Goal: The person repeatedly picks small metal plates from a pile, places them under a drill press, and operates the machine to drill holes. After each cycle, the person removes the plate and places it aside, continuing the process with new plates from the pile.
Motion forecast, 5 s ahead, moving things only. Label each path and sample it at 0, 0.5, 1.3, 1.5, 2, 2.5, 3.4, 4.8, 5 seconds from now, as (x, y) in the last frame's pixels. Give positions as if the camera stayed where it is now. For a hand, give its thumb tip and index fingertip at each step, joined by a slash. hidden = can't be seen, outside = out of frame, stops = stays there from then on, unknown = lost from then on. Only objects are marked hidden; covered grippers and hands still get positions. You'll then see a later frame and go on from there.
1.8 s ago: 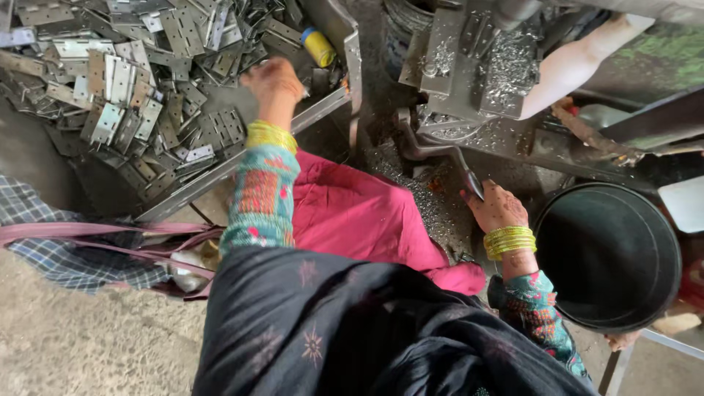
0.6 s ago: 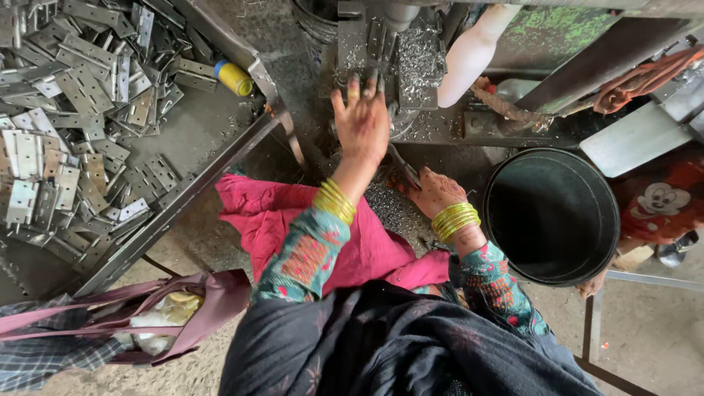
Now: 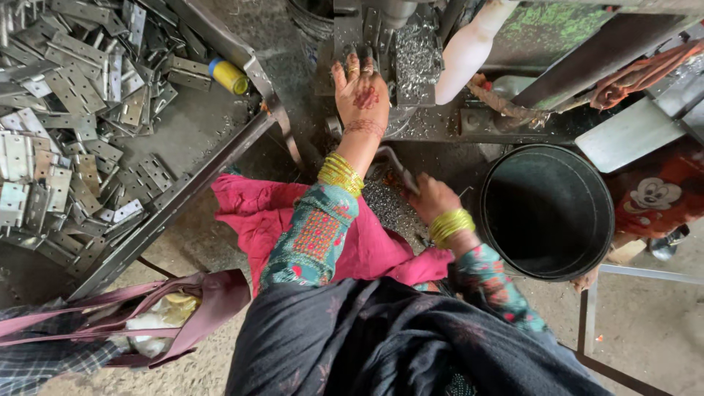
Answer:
steel hinge plate: (372, 57) (368, 49) (369, 65) (379, 90) (364, 75) (360, 61) (317, 109) hidden hidden
steel hinge plate: hidden hidden hidden hidden hidden hidden hidden (351, 116) (362, 90)
left hand: (371, 85)/(369, 75) (367, 74)/(363, 55) (376, 106)/(366, 79) (379, 113)/(382, 96) (369, 94)/(369, 90) (366, 86)/(359, 83) (328, 118)/(318, 95) (343, 135)/(357, 107) (362, 112)/(370, 88)
right hand: (404, 198)/(420, 194) (397, 199)/(411, 192) (407, 181)/(421, 171) (399, 186)/(413, 168) (396, 186)/(412, 172) (395, 199)/(409, 193) (401, 208)/(410, 198) (375, 124)/(375, 120) (406, 137)/(407, 121)

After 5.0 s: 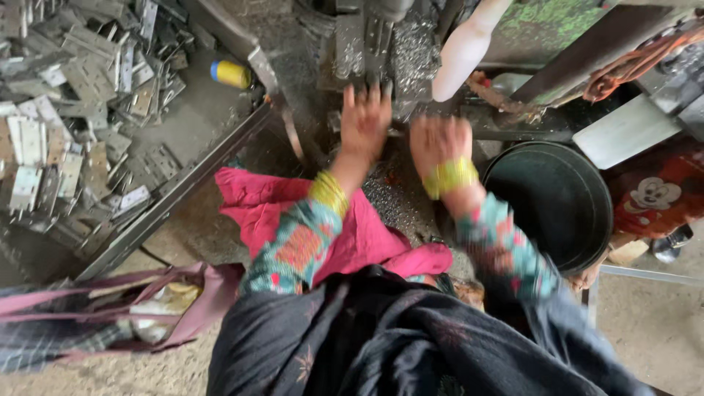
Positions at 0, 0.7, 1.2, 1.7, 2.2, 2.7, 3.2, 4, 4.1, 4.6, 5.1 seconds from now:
bent metal drill press lever: hidden (395, 162) (393, 162) (396, 155) (393, 164) (402, 143) (400, 141) (396, 154) (394, 161) stops
steel hinge plate: (375, 84) (371, 53) (369, 52) (371, 38) (371, 30) (377, 77) (372, 73) (373, 49) (374, 43) (372, 46) (362, 41)
left hand: (376, 106)/(383, 81) (336, 72)/(330, 62) (345, 60)/(339, 52) (372, 68)/(373, 49) (372, 57)/(370, 48) (382, 100)/(387, 69) (374, 104)/(371, 96) (368, 68)/(364, 44) (369, 68)/(365, 43) (374, 73)/(369, 64) (369, 69)/(369, 49)
right hand: (419, 130)/(421, 115) (401, 191)/(414, 191) (404, 195)/(414, 191) (404, 190)/(417, 184) (399, 193)/(410, 181) (416, 139)/(423, 134) (413, 145)/(424, 135) (408, 189)/(420, 184) (401, 195)/(413, 182) (404, 199)/(415, 191) (401, 197)/(412, 190)

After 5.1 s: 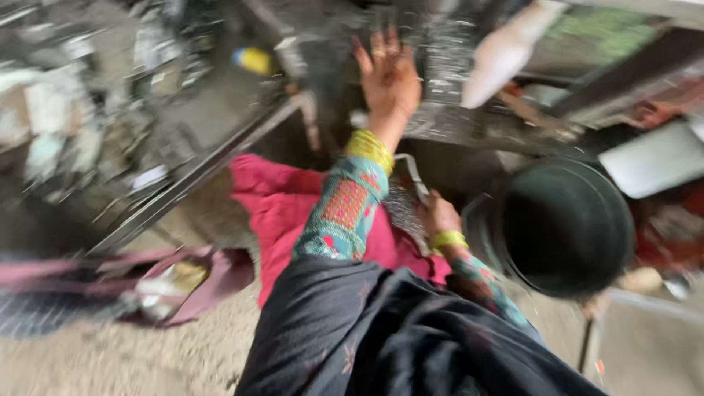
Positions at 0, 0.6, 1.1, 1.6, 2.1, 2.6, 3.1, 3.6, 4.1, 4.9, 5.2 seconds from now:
bent metal drill press lever: (414, 171) (412, 140) (415, 131) (428, 158) (421, 155) (412, 169) (412, 167) (414, 165) (431, 151) (412, 169) (413, 168)
steel hinge plate: hidden (180, 119) (288, 93) (405, 88) (403, 62) (405, 51) (402, 42) (406, 24) (422, 53) (402, 54) (411, 39)
left hand: (400, 70)/(401, 48) (196, 126)/(176, 123) (278, 97)/(281, 86) (423, 119)/(409, 91) (401, 98)/(399, 86) (401, 75)/(399, 56) (404, 71)/(404, 50) (407, 57)/(405, 46) (412, 88)/(414, 74) (410, 77)/(405, 72) (409, 69)/(403, 62)
right hand: (415, 204)/(426, 198) (439, 150)/(456, 142) (421, 151)/(441, 133) (436, 187)/(450, 171) (420, 184)/(439, 163) (414, 200)/(427, 199) (414, 202)/(427, 194) (415, 198)/(434, 189) (443, 152)/(464, 134) (414, 201)/(428, 198) (422, 197)/(436, 194)

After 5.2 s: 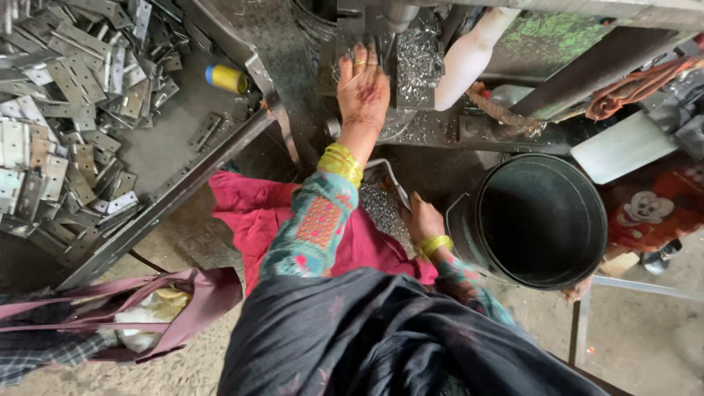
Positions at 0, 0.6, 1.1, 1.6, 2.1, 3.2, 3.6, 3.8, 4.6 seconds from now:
bent metal drill press lever: (391, 174) (392, 166) (395, 157) (367, 152) hidden (392, 173) (392, 175) (394, 166) (399, 157)
steel hinge plate: (376, 51) (369, 52) (294, 120) hidden hidden hidden hidden hidden hidden
steel hinge plate: (205, 131) (205, 131) (205, 131) (211, 108) (355, 143) (373, 68) (374, 57) (373, 41) (378, 49)
left hand: (377, 80)/(371, 73) (373, 77)/(370, 73) (302, 127)/(300, 102) (221, 121)/(201, 100) (352, 137)/(355, 130) (365, 83)/(362, 69) (375, 77)/(372, 67) (376, 66)/(374, 63) (383, 91)/(370, 62)
right hand: (401, 202)/(415, 198) (403, 204)/(413, 197) (410, 194)/(428, 190) (369, 176)/(387, 163) (379, 153)/(371, 145) (399, 205)/(412, 200) (398, 206)/(412, 198) (401, 205)/(414, 196) (413, 166)/(428, 145)

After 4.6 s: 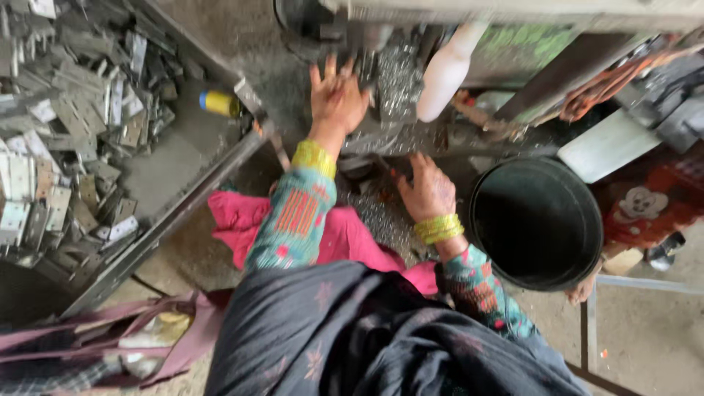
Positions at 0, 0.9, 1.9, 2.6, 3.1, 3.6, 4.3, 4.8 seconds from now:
bent metal drill press lever: (385, 167) (385, 168) (388, 173) (383, 179) (384, 184) (383, 188) (389, 179) (382, 169)
steel hinge plate: (357, 68) (354, 64) (360, 96) (357, 84) (357, 86) (358, 70) (338, 89) hidden
left hand: (367, 106)/(353, 80) (353, 94)/(359, 75) (334, 112)/(324, 99) (361, 109)/(357, 99) (330, 89)/(330, 66) (361, 94)/(354, 78) (351, 111)/(346, 93) (132, 215)/(90, 222)
right hand: (399, 175)/(411, 154) (398, 177)/(411, 153) (394, 188)/(409, 166) (395, 209)/(406, 200) (387, 216)/(400, 215) (393, 217)/(403, 212) (402, 219)/(411, 215) (402, 211)/(415, 209)

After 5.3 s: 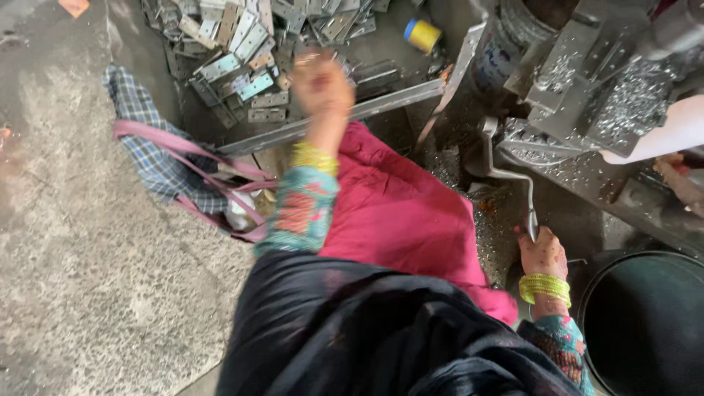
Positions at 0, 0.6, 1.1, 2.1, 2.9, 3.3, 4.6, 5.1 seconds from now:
bent metal drill press lever: (526, 183) (525, 182) (529, 193) (524, 193) (535, 192) (547, 184) (519, 199) (523, 195)
steel hinge plate: (317, 57) (308, 71) (573, 96) (580, 70) (582, 60) (590, 90) (578, 81) (580, 72)
left hand: (307, 72)/(305, 59) (335, 87)/(326, 76) (555, 116)/(561, 95) (556, 100)/(563, 85) (563, 98)/(570, 80) (567, 120)/(585, 97) (538, 58)/(562, 32) (564, 94)/(571, 72)
right hand: (520, 232)/(534, 237) (517, 226)/(532, 231) (518, 224)/(540, 226) (516, 234)/(535, 226) (532, 222)/(561, 215) (562, 200)/(588, 189) (510, 233)/(530, 224) (509, 231)/(528, 229)

